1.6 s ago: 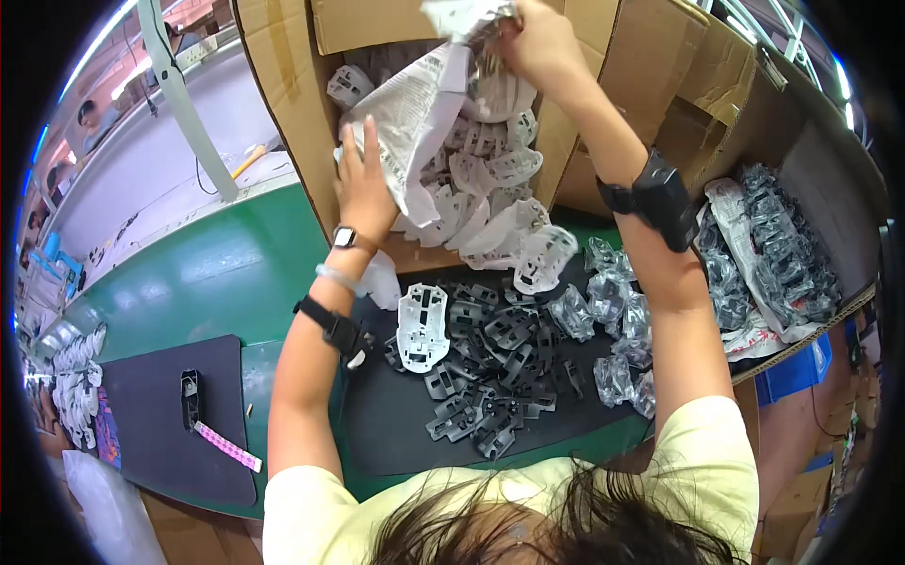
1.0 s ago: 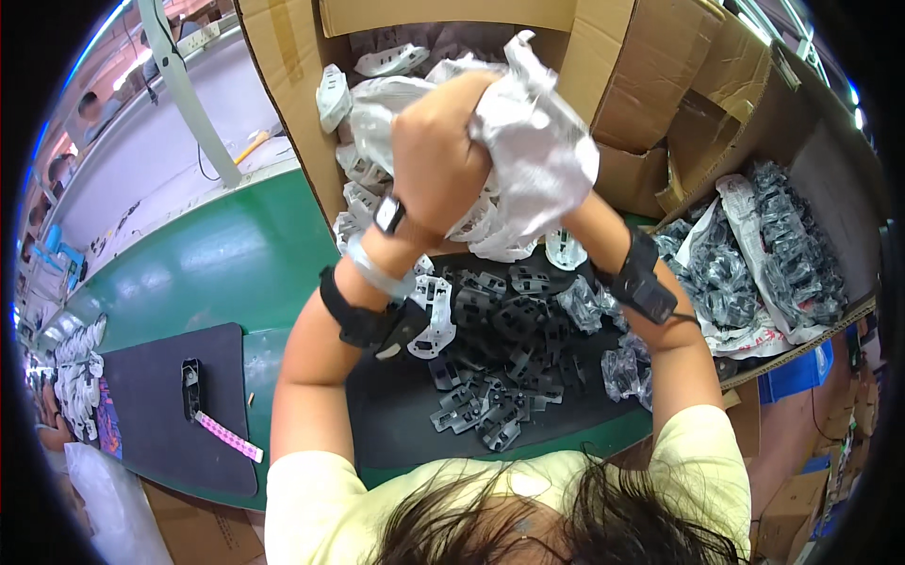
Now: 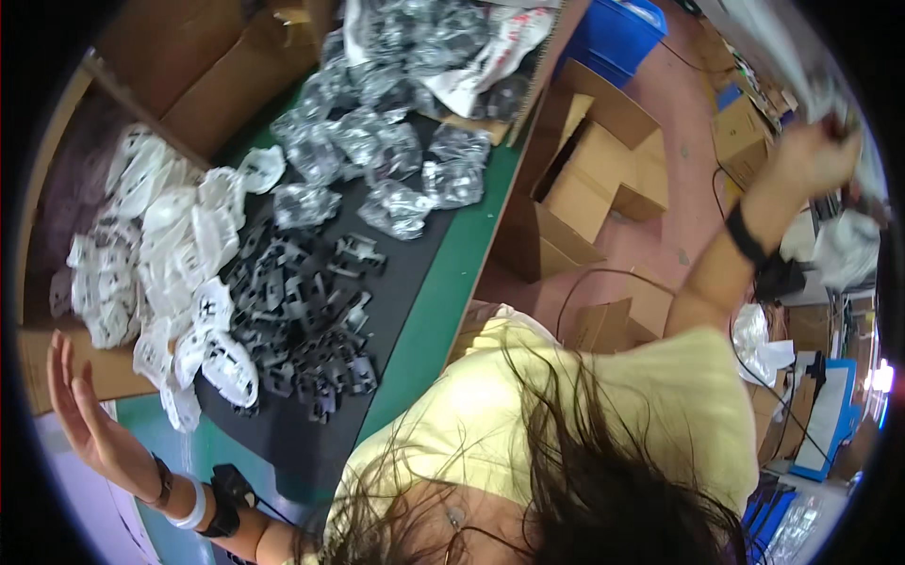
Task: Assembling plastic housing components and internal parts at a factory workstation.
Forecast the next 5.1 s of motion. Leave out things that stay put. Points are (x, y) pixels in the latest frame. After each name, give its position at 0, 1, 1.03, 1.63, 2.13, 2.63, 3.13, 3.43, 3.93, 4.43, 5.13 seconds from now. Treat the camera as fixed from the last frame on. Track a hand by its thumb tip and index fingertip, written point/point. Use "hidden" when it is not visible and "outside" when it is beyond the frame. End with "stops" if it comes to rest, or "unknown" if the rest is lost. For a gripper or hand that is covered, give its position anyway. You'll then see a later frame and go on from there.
white packing paper sheet: (358, 169) (578, 170) (577, 173) (547, 178) hidden hidden hidden hidden hidden hidden hidden
white plastic housing: (260, 169) (260, 169) (260, 169) (244, 162) (243, 143) (126, 300) (170, 371) (177, 366) (205, 362) (195, 380) (217, 373)
black plastic cover: hidden hidden hidden hidden hidden hidden (300, 242) (186, 371) (220, 359) (191, 366) (232, 377)
left hand: (66, 389)/(51, 350) (225, 405)/(207, 380) (223, 403)/(205, 378) (285, 170)/(277, 147) (248, 164)/(231, 158) (145, 345)/(132, 302) (203, 378)/(190, 357) (229, 363)/(184, 322) (250, 381)/(212, 329) (220, 363)/(192, 343) (261, 378)/(218, 363)

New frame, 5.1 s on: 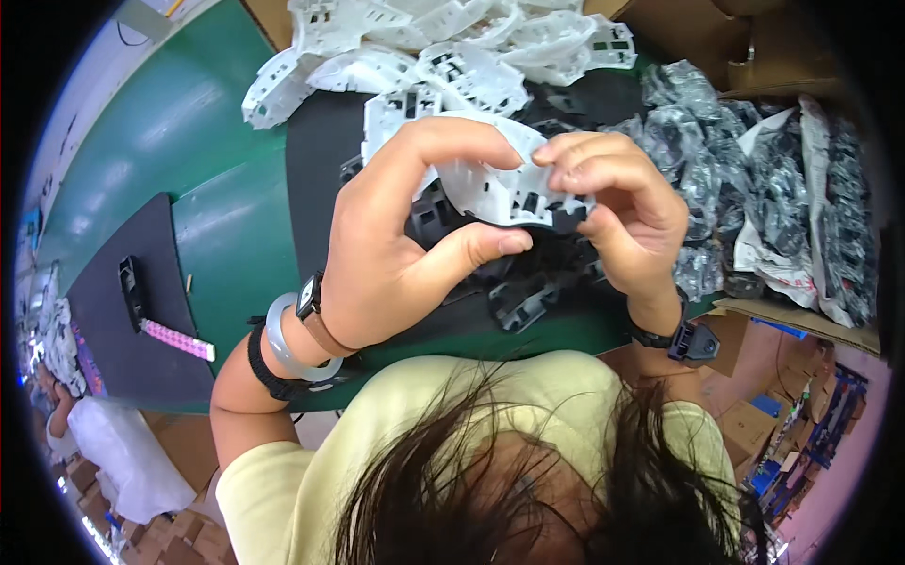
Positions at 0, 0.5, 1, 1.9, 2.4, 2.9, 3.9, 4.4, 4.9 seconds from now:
white plastic housing: (509, 177) (247, 112) (149, 149) stops
black plastic cover: (544, 222) (224, 93) (144, 129) stops
white plastic housing: (276, 89) (276, 89) (282, 74) (491, 111) (493, 76) (453, 104) (511, 168) (259, 85) (182, 126)
black plastic cover: hidden hidden hidden (578, 137) (590, 101) (479, 141) (547, 209) (237, 70) (176, 105)
white plastic housing: (361, 71) (361, 71) (361, 71) (361, 71) (361, 71) (361, 71) (361, 71) (361, 71) (376, 113)
left hand: (512, 236)/(515, 167) (179, 106)/(189, 110) (271, 99)/(269, 58) (430, 108)/(498, 103) (448, 129)/(473, 63) (493, 181)/(480, 103) (504, 218)/(504, 141) (213, 59)/(228, 62) (334, 117)/(303, 78)
right hand: (562, 218)/(565, 183) (606, 207)/(626, 146) (611, 116)/(611, 101) (622, 137)/(591, 110) (601, 114)/(557, 110) (528, 160)/(550, 174) (574, 188)/(564, 143) (582, 199)/(592, 153) (646, 228)/(644, 217)

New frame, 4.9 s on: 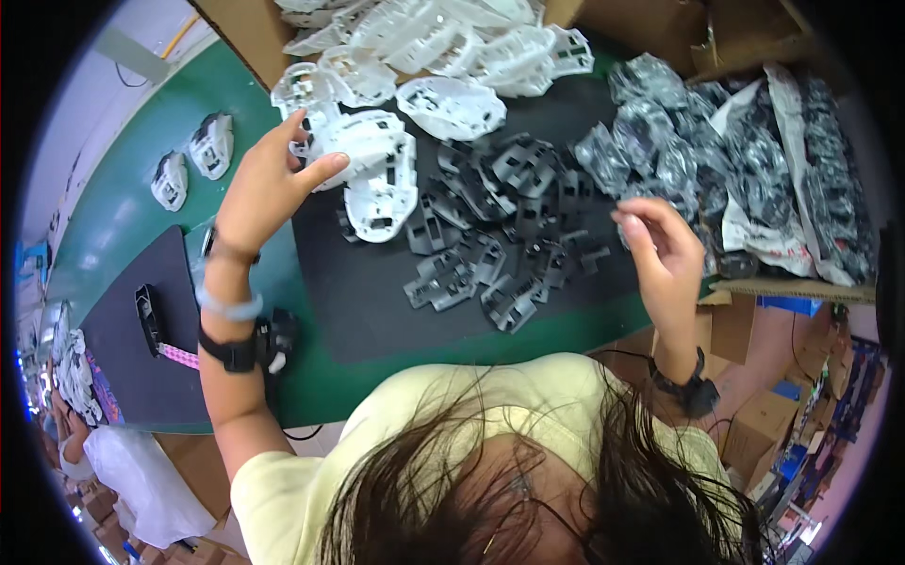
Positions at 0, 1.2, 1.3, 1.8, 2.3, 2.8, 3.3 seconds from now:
white plastic housing: (358, 143) (493, 144) (503, 149) (537, 178) (521, 176) (278, 115) (225, 135)
black plastic cover: hidden (526, 182) (528, 181) (541, 200) (540, 226) (257, 99) (215, 120)
left hand: (325, 150)/(294, 117) (520, 311)/(445, 116) (540, 327)/(464, 121) (537, 242)/(512, 152) (511, 231)/(516, 177) (230, 86)/(254, 97) (456, 111)/(434, 94)
right hand: (623, 219)/(619, 209) (480, 235)/(578, 137) (475, 233)/(579, 139) (497, 230)/(547, 133) (548, 230)/(566, 175) (583, 195)/(600, 145) (612, 195)/(608, 183)

